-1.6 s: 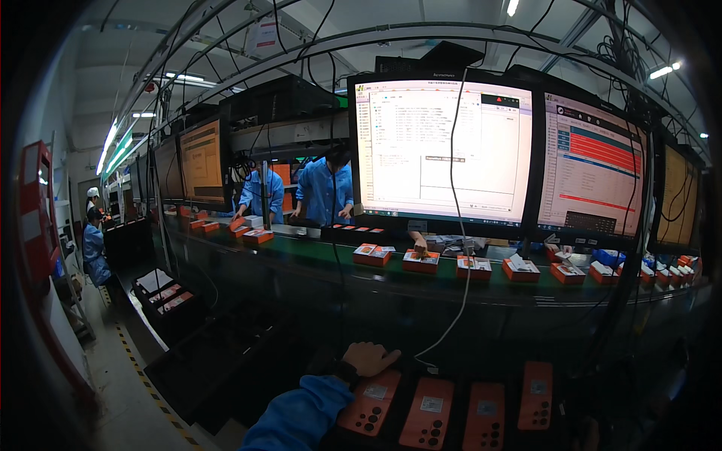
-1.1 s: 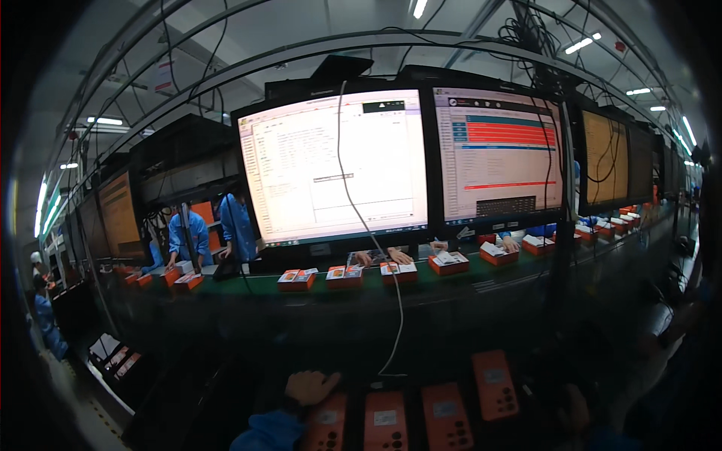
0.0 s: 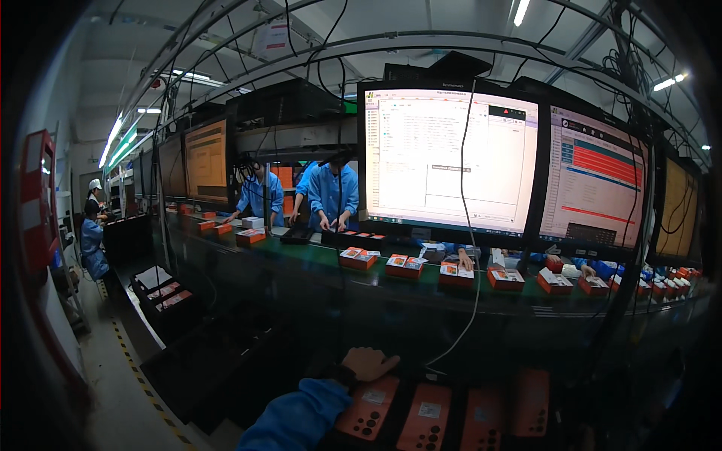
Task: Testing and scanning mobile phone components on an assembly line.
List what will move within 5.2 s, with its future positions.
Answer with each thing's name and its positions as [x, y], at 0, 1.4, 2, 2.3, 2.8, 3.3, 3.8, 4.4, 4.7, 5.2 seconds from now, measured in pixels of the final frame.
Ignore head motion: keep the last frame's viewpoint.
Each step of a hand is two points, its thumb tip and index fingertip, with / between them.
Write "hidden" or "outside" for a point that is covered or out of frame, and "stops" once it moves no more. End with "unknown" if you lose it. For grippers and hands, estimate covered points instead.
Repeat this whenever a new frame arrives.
black computer mouse: hidden hidden [586, 432] [585, 431] [583, 439] [575, 442] [573, 438] [584, 431] [582, 434] [580, 440]
left hand: [397, 361]/[383, 366] [396, 362]/[381, 366] [396, 362]/[380, 367] [395, 361]/[379, 367] [396, 363]/[382, 364] [384, 365]/[364, 369] [373, 369]/[383, 363] [393, 363]/[381, 365] [391, 366]/[381, 365] [381, 368]/[384, 363]

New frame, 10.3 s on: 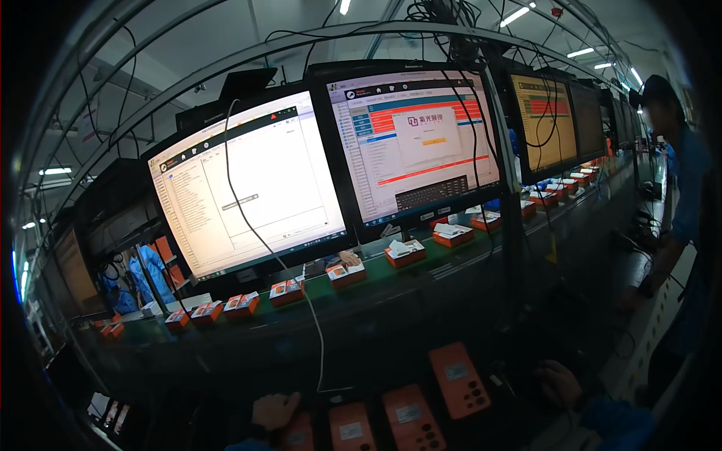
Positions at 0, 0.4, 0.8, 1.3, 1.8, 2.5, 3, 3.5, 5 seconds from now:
black computer mouse: [545, 378] [543, 378] [542, 378] [542, 376] [541, 376] [537, 375] [554, 364] hidden [554, 366]
left hand: [295, 402]/[295, 401] [294, 401]/[290, 404] [297, 400]/[290, 404] [296, 397]/[287, 405] [296, 397]/[287, 405] [291, 406]/[288, 402] [304, 393]/[301, 398] stops

